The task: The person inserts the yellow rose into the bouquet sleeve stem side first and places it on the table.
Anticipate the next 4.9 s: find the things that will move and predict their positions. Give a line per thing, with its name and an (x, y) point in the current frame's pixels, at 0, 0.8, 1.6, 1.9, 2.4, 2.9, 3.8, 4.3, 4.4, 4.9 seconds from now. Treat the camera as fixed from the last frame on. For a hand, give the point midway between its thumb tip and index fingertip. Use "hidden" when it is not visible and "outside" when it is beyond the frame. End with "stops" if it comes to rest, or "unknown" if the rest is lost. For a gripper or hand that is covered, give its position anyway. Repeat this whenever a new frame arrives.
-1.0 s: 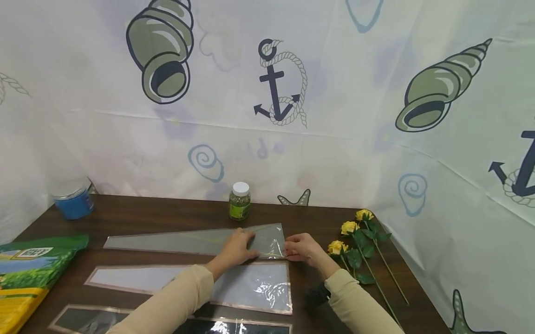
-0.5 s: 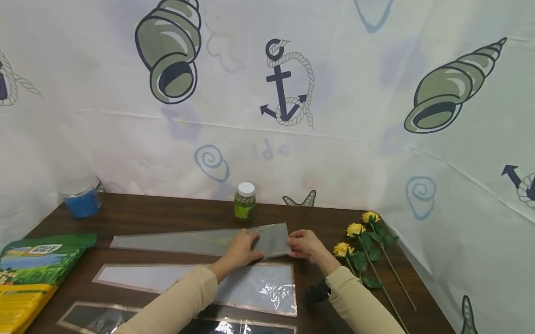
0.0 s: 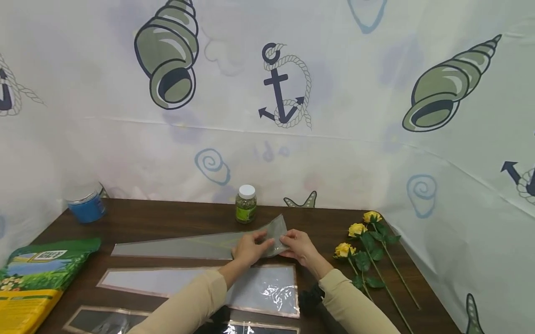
grey bouquet sleeve: (203, 247) (206, 245) (194, 253) (195, 252) (192, 252) (193, 253) (196, 253) stops
yellow rose: (360, 278) (360, 278) (360, 278) (360, 278) (360, 282) (342, 241) (334, 205) (315, 213) (310, 214) (290, 220)
right hand: (274, 237) (277, 237) (345, 255) (364, 285) (349, 288) (331, 246) (323, 204) (302, 213) (299, 215) (283, 219)

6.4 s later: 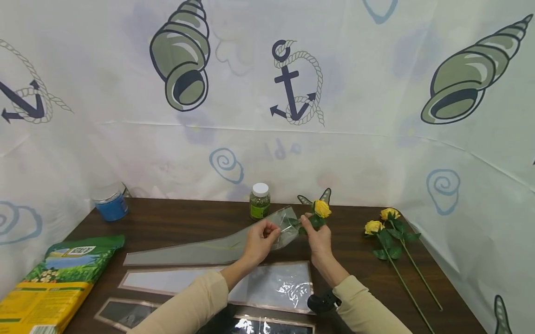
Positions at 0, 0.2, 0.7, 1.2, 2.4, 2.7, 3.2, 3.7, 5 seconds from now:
grey bouquet sleeve: (214, 251) (215, 251) (217, 248) (218, 245) (214, 244) (209, 247) (212, 242) (217, 241) (217, 241)
white bouquet sleeve: (205, 276) (205, 276) (205, 276) (205, 276) (205, 276) (205, 276) (205, 276) (205, 276) (219, 272)
yellow rose: (292, 228) (292, 228) (285, 227) (280, 230) (262, 236) (256, 237) stops
left hand: (272, 230) (273, 231) (273, 228) (274, 226) (267, 225) (252, 239) (251, 241) (270, 275) (284, 267)
right hand: (297, 216) (313, 211) (307, 211) (298, 218) (285, 230) (283, 232) (289, 239) (317, 271) (290, 268)

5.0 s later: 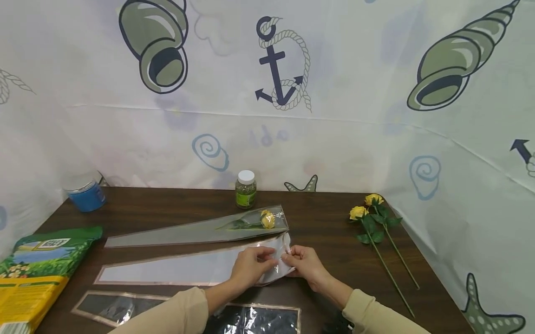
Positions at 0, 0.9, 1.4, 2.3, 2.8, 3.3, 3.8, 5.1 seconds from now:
white bouquet sleeve: (199, 268) (210, 270) (203, 270) (205, 269) (206, 268) (209, 267) stops
yellow rose: (373, 243) (373, 243) (371, 237) (356, 226) (348, 206) (324, 223) (309, 230) (295, 238)
left hand: (270, 256) (268, 249) (265, 248) (266, 250) (268, 250) (270, 247) (273, 246) (273, 241)
right hand: (276, 257) (283, 250) (358, 238) (343, 231) (333, 209) (308, 225) (296, 227) (294, 232)

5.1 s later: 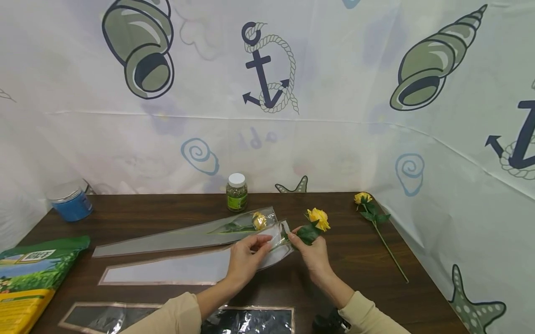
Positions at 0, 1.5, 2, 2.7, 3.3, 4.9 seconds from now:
yellow rose: (286, 238) (274, 243) (271, 246) (263, 252) (257, 253) (238, 264)
left hand: (265, 242) (266, 240) (263, 239) (264, 238) (257, 243) outside
right hand: (285, 233) (289, 224) (292, 226) (285, 235) (278, 245) (304, 322)

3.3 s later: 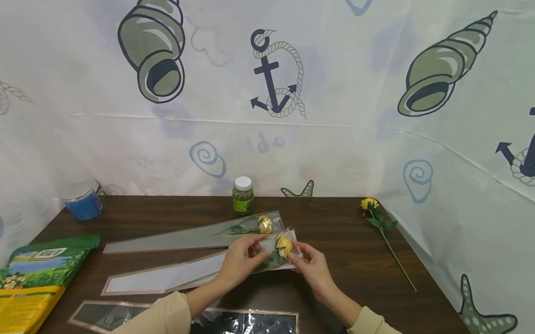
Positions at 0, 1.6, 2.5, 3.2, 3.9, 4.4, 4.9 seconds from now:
black bouquet sleeve: (216, 322) (216, 322) (187, 322) (190, 323) (181, 333) (186, 329) (198, 323)
yellow rose: (262, 256) (242, 267) stops
left hand: (263, 246) outside (262, 326) (269, 313) (264, 306) (262, 302) (263, 306)
right hand: (283, 249) (309, 327) (280, 323) (272, 307) (280, 303) (290, 283) unknown

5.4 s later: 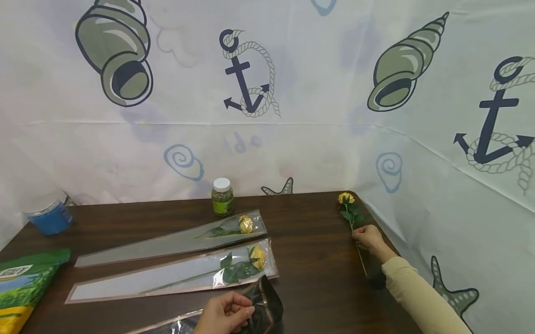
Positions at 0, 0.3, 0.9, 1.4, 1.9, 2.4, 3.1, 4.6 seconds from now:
black bouquet sleeve: (182, 326) outside outside outside outside outside outside (167, 319)
yellow rose: (353, 229) (328, 220) (313, 240) (284, 264) (281, 266) (283, 264) (281, 264) (271, 275)
left hand: (247, 306) (247, 303) (243, 298) (244, 293) (243, 295) (241, 292) (241, 289) (246, 282)
right hand: (345, 235) (317, 229) (294, 246) (266, 270) (276, 257) (277, 256) (273, 262) (264, 272)

